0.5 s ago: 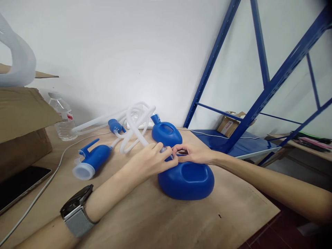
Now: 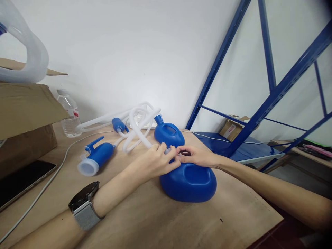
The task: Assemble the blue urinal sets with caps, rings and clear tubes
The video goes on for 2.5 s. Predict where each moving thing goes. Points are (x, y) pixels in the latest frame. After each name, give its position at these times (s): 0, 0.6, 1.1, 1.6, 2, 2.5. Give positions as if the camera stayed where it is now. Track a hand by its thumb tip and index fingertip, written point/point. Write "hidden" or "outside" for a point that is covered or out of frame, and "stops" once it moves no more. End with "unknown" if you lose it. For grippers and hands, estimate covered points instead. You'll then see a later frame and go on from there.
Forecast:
left hand: (170, 157)/(173, 156) (171, 157)/(172, 158) (169, 156)/(176, 155) (170, 154)/(166, 155) stops
right hand: (175, 158)/(173, 158) (175, 159)/(167, 159) (175, 163)/(168, 159) (173, 161)/(165, 158) (174, 163)/(167, 163) (172, 160)/(170, 163)

